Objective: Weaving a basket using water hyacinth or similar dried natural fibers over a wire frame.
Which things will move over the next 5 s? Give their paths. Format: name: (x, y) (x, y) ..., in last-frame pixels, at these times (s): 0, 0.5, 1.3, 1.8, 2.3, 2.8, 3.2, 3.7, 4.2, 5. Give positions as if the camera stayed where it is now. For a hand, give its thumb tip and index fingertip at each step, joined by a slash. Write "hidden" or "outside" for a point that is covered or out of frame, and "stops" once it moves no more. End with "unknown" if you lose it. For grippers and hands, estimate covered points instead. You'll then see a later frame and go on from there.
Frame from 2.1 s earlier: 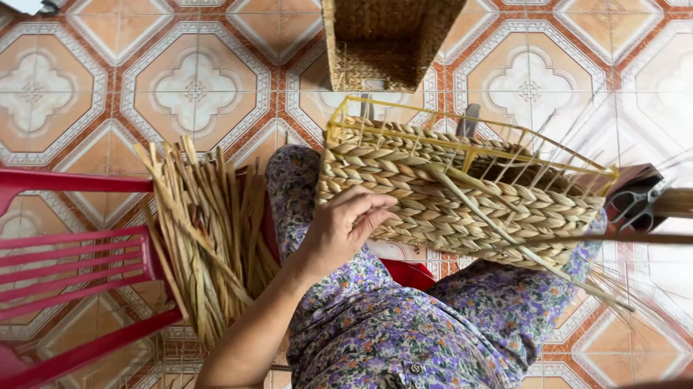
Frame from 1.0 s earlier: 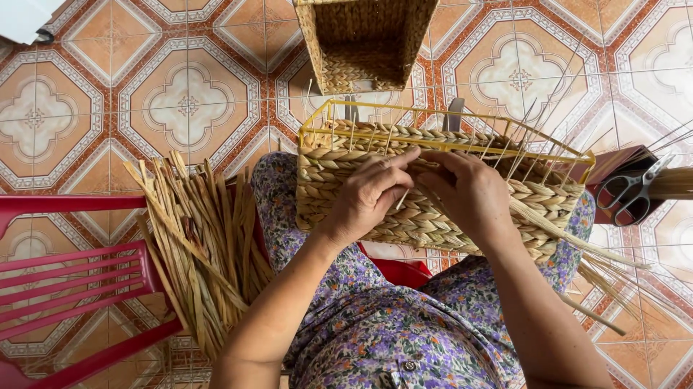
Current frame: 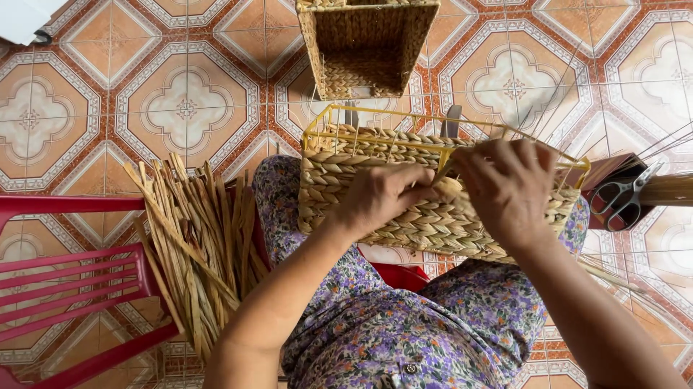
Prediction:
dried water hyacinth strand: (466, 178) (386, 126) (365, 165) (378, 162) (459, 172) (478, 142) (457, 170) (471, 243) (545, 224) (595, 235)
left hand: (433, 194)/(427, 185) (431, 172)/(426, 167) (426, 172)/(427, 166) (443, 167)/(441, 165) (452, 171)/(443, 178) (445, 182)/(436, 176) (430, 182)/(428, 175) (486, 257)/(500, 263) (433, 189)/(442, 172) (440, 181)/(450, 176)
right hand: (457, 163)/(459, 153) (479, 117)/(471, 111) (443, 152)/(426, 150) (457, 151)/(447, 153) (457, 140)/(452, 142) (597, 129)/(587, 116) (459, 221)/(461, 204) (460, 228)/(464, 200) (503, 209)/(488, 195) (507, 188)/(505, 173)

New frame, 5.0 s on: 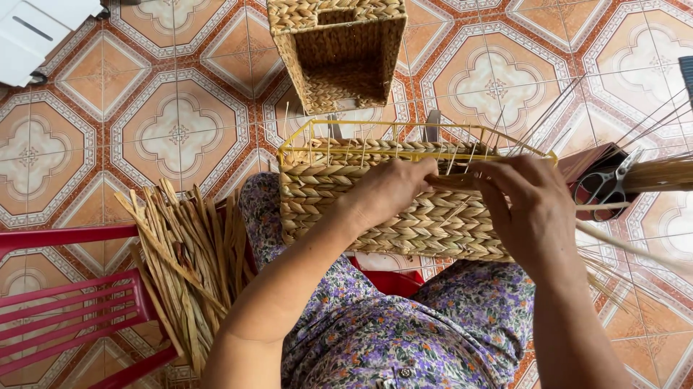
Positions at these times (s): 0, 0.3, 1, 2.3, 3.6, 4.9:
dried water hyacinth strand: (574, 225) (540, 183) (510, 214) (479, 189) (513, 193) (521, 204)
left hand: (420, 183)/(429, 178) (420, 183)/(422, 175) (431, 179)/(443, 171) (442, 187)/(441, 186) (453, 188)/(457, 163) (472, 188)/(481, 178)
right hand: (478, 186)/(475, 171) (449, 193)/(444, 177) (457, 203)/(473, 181) (479, 191)/(468, 171) (463, 204)/(465, 194) (494, 203)/(500, 192)

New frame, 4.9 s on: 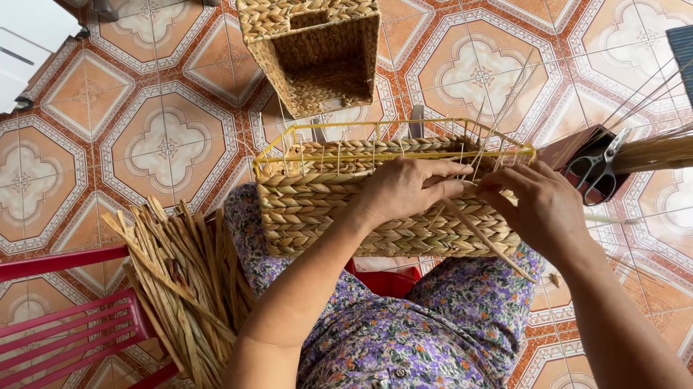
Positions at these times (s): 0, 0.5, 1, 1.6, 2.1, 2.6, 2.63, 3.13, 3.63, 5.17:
partly woven basket on yellow wire frame: (392, 192) (389, 191) (385, 193) (383, 192) (387, 191) (405, 192) (405, 192) (405, 192) (405, 192) (374, 194)
dried water hyacinth strand: (509, 194) (517, 191) (477, 214) (469, 217) (483, 248) (487, 244) (487, 244) (487, 244) (487, 244) (471, 251)
dried water hyacinth strand: hidden hidden hidden hidden hidden hidden hidden (169, 270) (144, 282) (464, 182)
left hand: (455, 184)/(464, 173) (419, 178)/(424, 162) (447, 185)/(446, 178) (448, 169)/(446, 173) (465, 173)/(468, 163) (184, 241)/(175, 230) (172, 248)/(164, 239) (194, 258)/(188, 259) (96, 268)/(95, 263) (444, 187)/(444, 172)
right hand: (478, 197)/(484, 185) (491, 209)/(491, 188) (486, 194)/(476, 179) (457, 200)/(458, 185) (506, 188)/(525, 188) (566, 209)/(570, 202) (561, 210)/(564, 203) (526, 210)/(526, 211) (533, 215)/(536, 213) (641, 257)/(660, 217)

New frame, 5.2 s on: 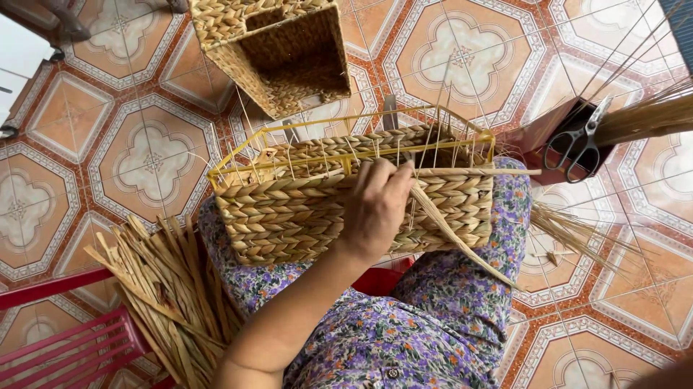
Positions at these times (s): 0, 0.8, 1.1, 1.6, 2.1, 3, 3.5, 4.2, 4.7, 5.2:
dried water hyacinth strand: (457, 240) (451, 242) (452, 253) (438, 224) hidden hidden hidden hidden hidden hidden
dried water hyacinth strand: (433, 173) (521, 191) (518, 197) (521, 205) (509, 202) (476, 140) (508, 177) (582, 171) (517, 96) (569, 174)
left hand: (414, 180)/(412, 164) (412, 186)/(414, 176) (406, 200)/(405, 191) (416, 166)/(409, 161) (417, 165)/(421, 164) (428, 171)/(428, 165) (432, 171)/(437, 165) (444, 172)/(436, 173) (429, 177)/(425, 168) (440, 161)/(446, 166)
right hand: (613, 235)/(627, 191) (450, 177)/(451, 166) (424, 186)/(421, 162) (435, 209)/(454, 199) (425, 233)/(437, 221) (442, 203)/(451, 191) (488, 178)/(503, 175) (475, 190)/(481, 173) (456, 175)/(460, 168) (469, 193)/(469, 185)

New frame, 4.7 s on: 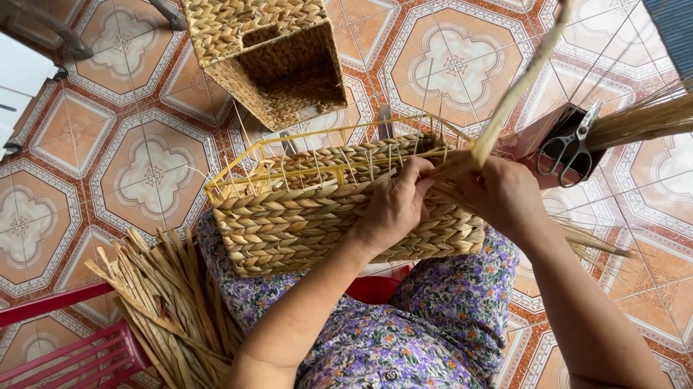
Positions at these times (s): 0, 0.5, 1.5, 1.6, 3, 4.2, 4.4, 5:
dried water hyacinth strand: (514, 97) (568, 173) (560, 189) (561, 187) (493, 176) (476, 95) (354, 158) (388, 124)
left hand: (429, 178)/(424, 169) (440, 162)/(445, 167) (466, 190)/(471, 174) (472, 196)/(474, 187) (445, 166)/(442, 157) (475, 171)/(465, 166) (472, 165)/(463, 174) (319, 173)/(327, 157)
right hand: (456, 176)/(459, 169) (468, 193)/(468, 185) (492, 198)/(493, 190) (490, 189)/(487, 183) (492, 186)/(497, 176) (504, 162)/(503, 154) (485, 158)/(485, 151) (536, 150)/(503, 149)

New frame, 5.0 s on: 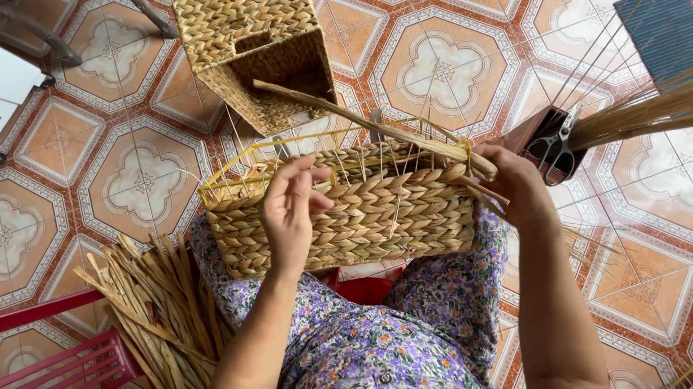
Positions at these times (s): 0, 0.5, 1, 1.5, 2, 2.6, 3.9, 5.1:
partly woven basket on yellow wire frame: (340, 201) (334, 200) (334, 200) (338, 197) (338, 194) (335, 195) (358, 228) (358, 232)
dried water hyacinth strand: (374, 128) (428, 157) (566, 174) (523, 153) (513, 157) (478, 148) (346, 354) (343, 370)
left hand: (307, 176)/(315, 161) (279, 196)/(287, 184) (406, 218)/(415, 210) (457, 161)/(462, 150) (455, 156)/(462, 147) (467, 144)/(466, 136) (283, 270)/(261, 260) (299, 275)/(300, 268)
right hand: (515, 148)/(484, 148) (526, 155)/(502, 147) (594, 169)/(588, 171) (495, 177)/(487, 181) (479, 192)/(483, 189) (471, 143)/(468, 132) (448, 280)/(483, 255) (346, 259)/(356, 251)

